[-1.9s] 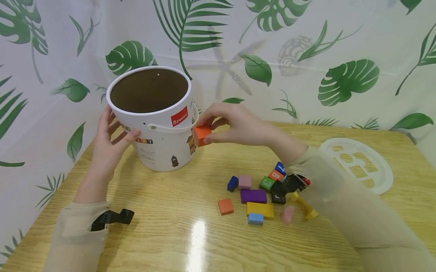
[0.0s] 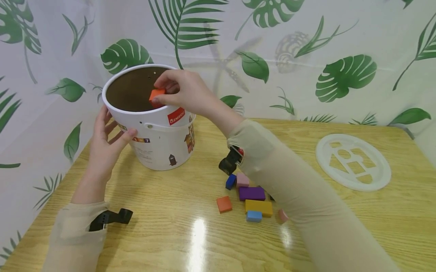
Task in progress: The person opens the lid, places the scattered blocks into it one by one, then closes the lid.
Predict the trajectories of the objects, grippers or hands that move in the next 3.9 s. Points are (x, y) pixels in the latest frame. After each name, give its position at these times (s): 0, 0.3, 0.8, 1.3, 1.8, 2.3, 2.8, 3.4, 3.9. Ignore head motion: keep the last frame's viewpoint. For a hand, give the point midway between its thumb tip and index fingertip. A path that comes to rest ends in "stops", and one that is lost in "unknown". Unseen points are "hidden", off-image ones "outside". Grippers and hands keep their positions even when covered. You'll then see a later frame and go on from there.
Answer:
dark blue block: (231, 181) (231, 181) (231, 181) (231, 181) (231, 181) (231, 181) (231, 181) (230, 181) (222, 166)
right hand: (168, 98) (168, 99) (168, 99) (170, 91) (197, 115) (223, 155) (234, 174) (234, 178) (227, 164)

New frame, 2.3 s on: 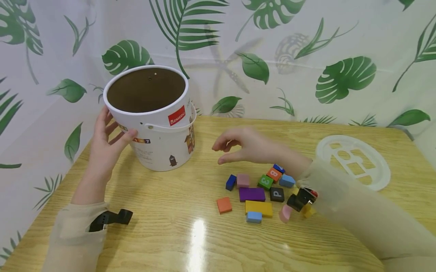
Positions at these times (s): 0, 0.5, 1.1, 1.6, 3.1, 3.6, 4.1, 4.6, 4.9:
dark blue block: (231, 182) (231, 182) (230, 181) (222, 167) (165, 86) (162, 96) (162, 98) (164, 101) hidden
right hand: (224, 155) (234, 174) (235, 179) (227, 165) (178, 88) (173, 97) stops

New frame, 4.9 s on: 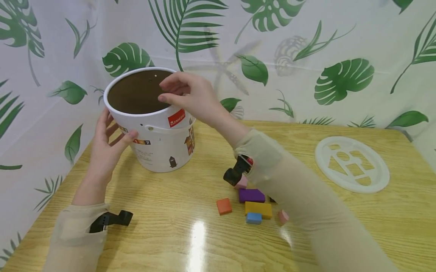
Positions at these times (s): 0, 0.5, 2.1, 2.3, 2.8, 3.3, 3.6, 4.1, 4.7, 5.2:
pink cube block: (241, 182) (241, 182) (240, 182) (240, 181) (232, 161) (216, 124) (195, 101) (161, 83) (157, 96) (157, 97)
right hand: (173, 97) (204, 119) (243, 177) (242, 176) (237, 158) (222, 124) (204, 104) (174, 86) (170, 97) (170, 98)

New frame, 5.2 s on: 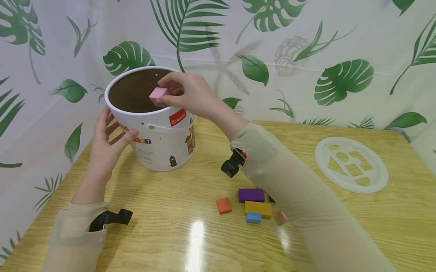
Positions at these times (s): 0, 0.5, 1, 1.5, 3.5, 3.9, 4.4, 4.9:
purple rectangular block: (251, 195) (251, 195) (251, 195) (251, 195) (250, 194) (246, 187) (237, 175) (224, 146)
right hand: (171, 98) (171, 98) (177, 98) (219, 142) (248, 188) (246, 182) (241, 168) (231, 141)

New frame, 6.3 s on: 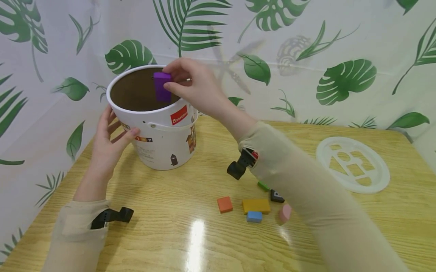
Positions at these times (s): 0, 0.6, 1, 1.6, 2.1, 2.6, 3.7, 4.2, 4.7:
purple rectangular block: (163, 87) (161, 98) (161, 99) hidden hidden hidden hidden hidden hidden
yellow rectangular block: (256, 206) (256, 206) (256, 206) (256, 206) (256, 206) (256, 206) (256, 205) (255, 201) (248, 181)
right hand: (177, 85) (173, 97) (173, 98) (174, 97) (195, 128) (232, 177) (258, 199) (257, 195) (251, 178)

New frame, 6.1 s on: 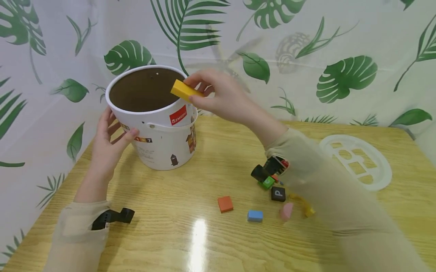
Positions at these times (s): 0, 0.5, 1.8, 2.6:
yellow rectangular block: (187, 92) (159, 87) (170, 94) hidden
right hand: (197, 96) (173, 91) stops

